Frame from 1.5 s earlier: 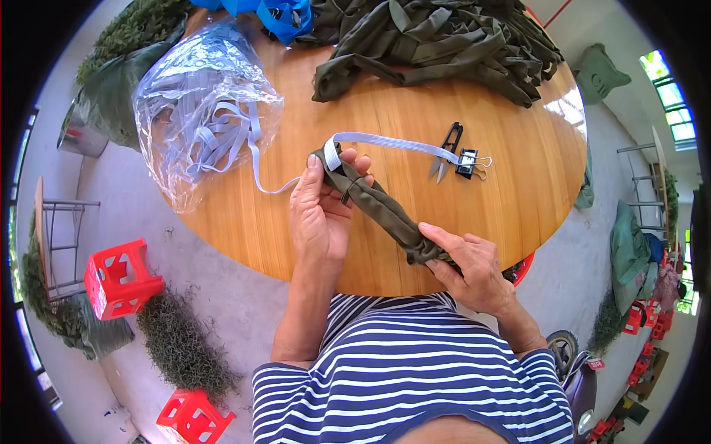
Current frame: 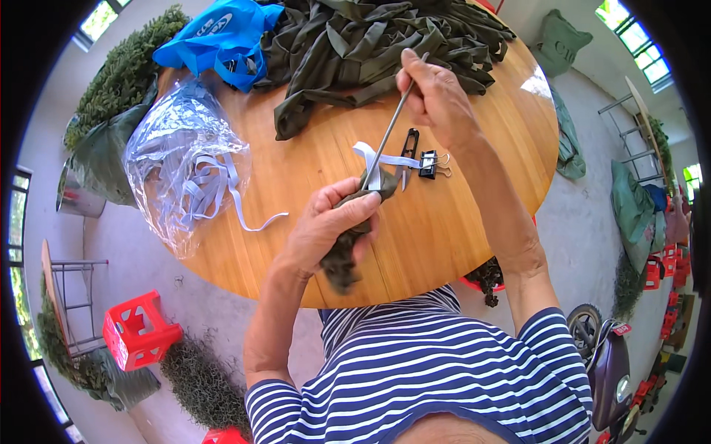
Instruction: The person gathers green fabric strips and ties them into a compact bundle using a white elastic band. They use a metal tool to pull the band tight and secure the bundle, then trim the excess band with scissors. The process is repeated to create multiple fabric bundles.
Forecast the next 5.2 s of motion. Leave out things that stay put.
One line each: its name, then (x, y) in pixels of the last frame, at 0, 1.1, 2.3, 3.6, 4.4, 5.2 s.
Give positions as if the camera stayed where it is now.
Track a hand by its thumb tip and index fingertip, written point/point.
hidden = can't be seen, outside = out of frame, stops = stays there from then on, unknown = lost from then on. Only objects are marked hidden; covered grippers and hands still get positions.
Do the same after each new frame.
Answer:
olive green fabric tube loop: (351, 235) (397, 153) (347, 206) (365, 238) (326, 224) (345, 197)
thin metal threading rod: (394, 120) (467, 59) (479, 108) stops
white elastic band: (387, 159) (433, 94) (428, 183) (430, 150) (383, 156) (436, 139)
black binder clip: (429, 165) (429, 165) (389, 200) (364, 184) (360, 205) hidden
left hand: (377, 196)/(377, 204) (371, 190)/(368, 206) (357, 185)/(341, 157) (370, 204)/(361, 207) (337, 229)/(332, 215) (333, 200)/(342, 119)
right hand: (405, 52)/(404, 89) (465, 43)/(453, 62) (418, 144)/(411, 133) (462, 79)/(460, 100) (409, 118)/(411, 111) (357, 184)/(365, 175)

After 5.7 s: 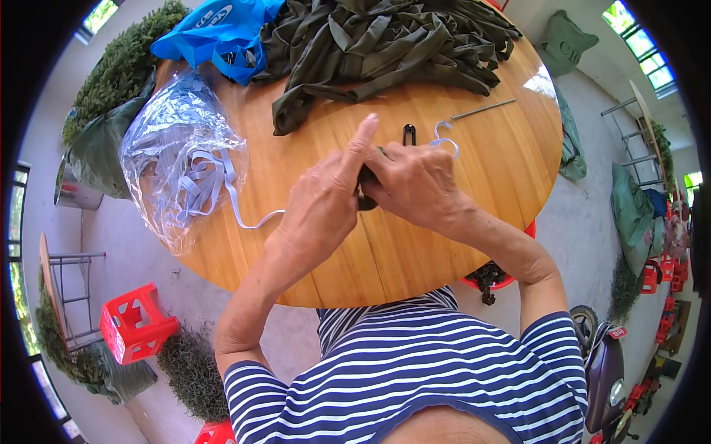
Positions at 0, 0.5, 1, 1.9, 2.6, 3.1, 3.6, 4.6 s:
olive green fabric tube loop: (367, 186) (374, 206) (340, 233) (370, 230) (359, 233) stops
olive green fabric tube loop: hidden hidden hidden hidden (408, 41) (221, 121) (285, 185) (311, 184)
thin metal threading rod: (482, 110) (482, 110) (482, 110) (488, 124) (534, 168) (481, 122) (329, 114) (273, 137)
white elastic band: (444, 141) (444, 141) (420, 163) (438, 189) (479, 206) (455, 199) (404, 204) (423, 173)
black binder clip: hidden (409, 220) (372, 222) (402, 229) stops
left hand: (351, 184)/(369, 117) (355, 224)/(326, 145) (361, 223)/(352, 218) (380, 207)/(365, 191) (402, 62)/(388, 65) (106, 123)/(126, 99) (234, 231)/(261, 214) (296, 201)/(291, 188)
right hand: (368, 177)/(373, 153) (385, 176)/(366, 162) (475, 120)/(461, 107) (470, 129)/(479, 127) (541, 195)/(531, 172) (488, 156)/(476, 153) (367, 159)/(364, 163) (280, 164)/(302, 173)

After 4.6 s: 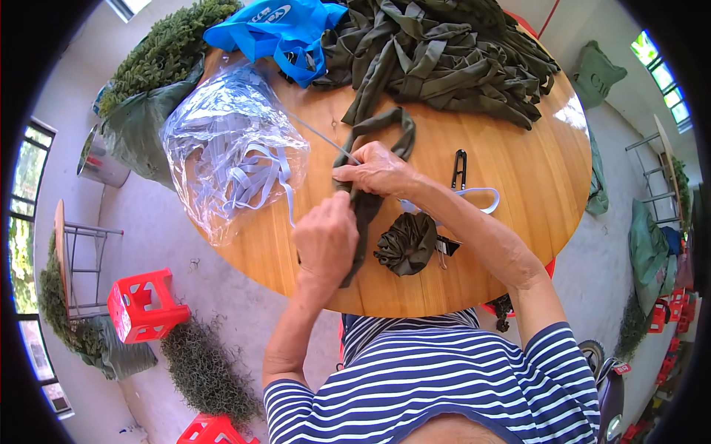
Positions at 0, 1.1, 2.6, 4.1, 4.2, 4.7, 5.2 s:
olive green fabric tube loop: (364, 194) (388, 205) (388, 208) (395, 223) (393, 207) (367, 204) (365, 196)
thin metal threading rod: (331, 143) (399, 128) (430, 242) hidden hidden hidden hidden
white elastic band: (475, 198) (493, 197) (481, 214) (479, 203) (481, 200) (473, 201) (497, 214)
left hand: (349, 209)/(345, 196) (373, 201)/(383, 211) (363, 171)/(377, 179) (354, 172)/(371, 191) (400, 201)/(413, 217) (315, 175)/(337, 176) (327, 169)/(352, 166)
right hand: (336, 171)/(356, 183) (406, 196)/(406, 198) (438, 253)/(436, 211) (439, 250)/(436, 224) (434, 243)/(430, 218) (447, 246)/(451, 242) (436, 215)/(428, 174)

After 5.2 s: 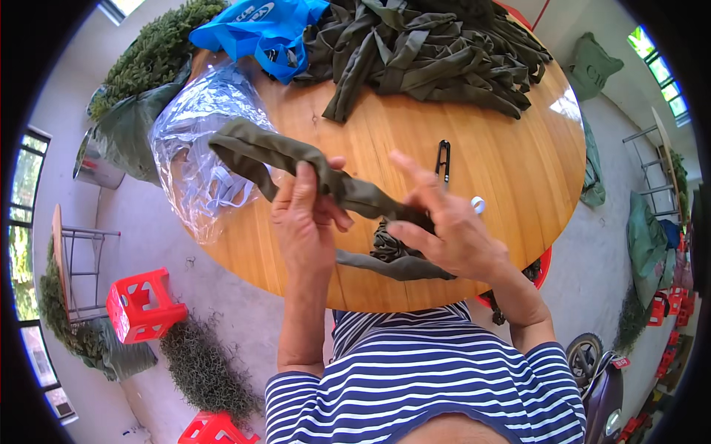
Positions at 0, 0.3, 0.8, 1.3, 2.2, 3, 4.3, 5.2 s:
olive green fabric tube loop: (339, 191) (350, 207) (346, 209) (358, 190) (387, 210) (391, 245) (324, 239) (393, 262)
white elastic band: (478, 205) (467, 206) (444, 207) (442, 206) (437, 202) (462, 217) (371, 208) (401, 195)
left hand: (300, 165)/(326, 161) (331, 184)/(359, 203) (309, 172)/(341, 177) (380, 185)/(394, 211) (306, 138)/(328, 140) (336, 216)/(345, 202) (287, 223)/(308, 217) (318, 229)/(344, 219)
right hand: (413, 208)/(402, 166) (409, 217)/(392, 197) (423, 253)/(417, 235) (419, 216)/(405, 187) (456, 238)/(437, 210) (438, 273)/(423, 251) (400, 279)/(410, 265) (436, 286)/(420, 264)

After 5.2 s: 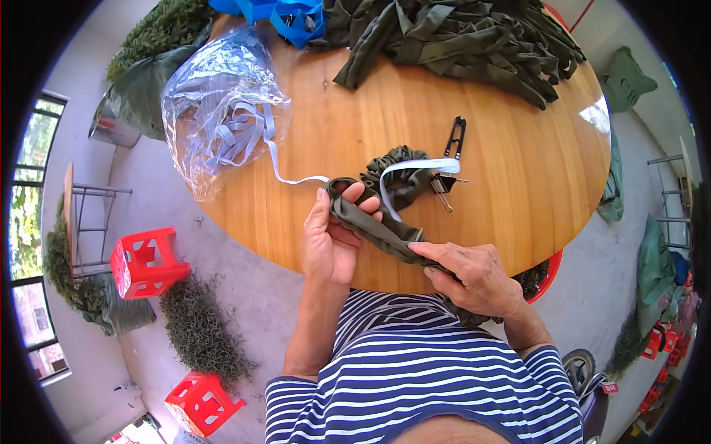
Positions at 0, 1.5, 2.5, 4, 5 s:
olive green fabric tube loop: (389, 238) (391, 241) (388, 239) (370, 241) (402, 294)
white elastic band: (405, 168) (418, 180) (403, 180) (384, 181) (384, 169)
left hand: (315, 194)/(342, 186) (376, 237)/(369, 199) (380, 241)/(394, 228) (325, 205)/(342, 194) (329, 197)/(351, 186)
right hand: (432, 271)/(417, 244) (418, 275)/(412, 249) (415, 269)/(401, 234) (391, 265)/(377, 233) (369, 243)/(359, 225)

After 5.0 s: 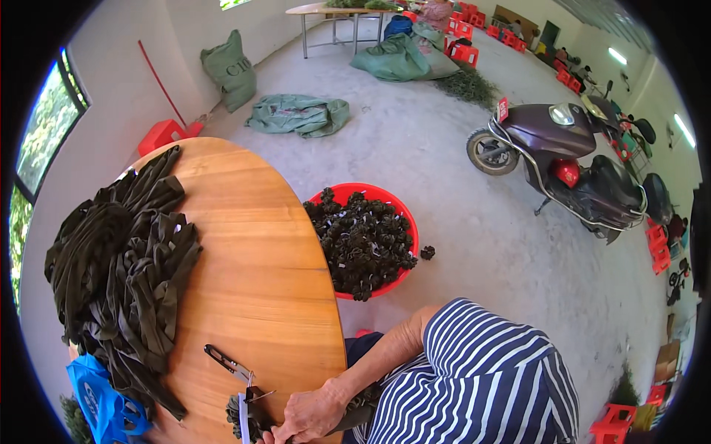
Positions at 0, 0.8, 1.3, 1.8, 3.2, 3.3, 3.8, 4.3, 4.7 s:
olive green fabric tube loop: (355, 413) (302, 437) (308, 433) (307, 433) outside outside outside outside (215, 432)
thin metal threading rod: hidden hidden hidden hidden outside outside (204, 425) (166, 381) (147, 326)
white elastic band: (244, 416) (254, 425) (261, 421) (263, 419) (254, 430) (248, 439) (236, 427) (214, 384) (214, 353)
left hand: outside/(260, 435) outside/(261, 439) outside/(273, 436) outside/(275, 426) outside/(269, 442) outside outside (243, 441)/(237, 430) outside/(248, 435)
right hand: (299, 443)/outside (315, 429)/(291, 433) (318, 422)/(303, 425) (312, 425)/(299, 425) outside/(307, 436) outside/(290, 433) (185, 420)/(206, 423) (144, 372)/(157, 382) (130, 317)/(138, 325)

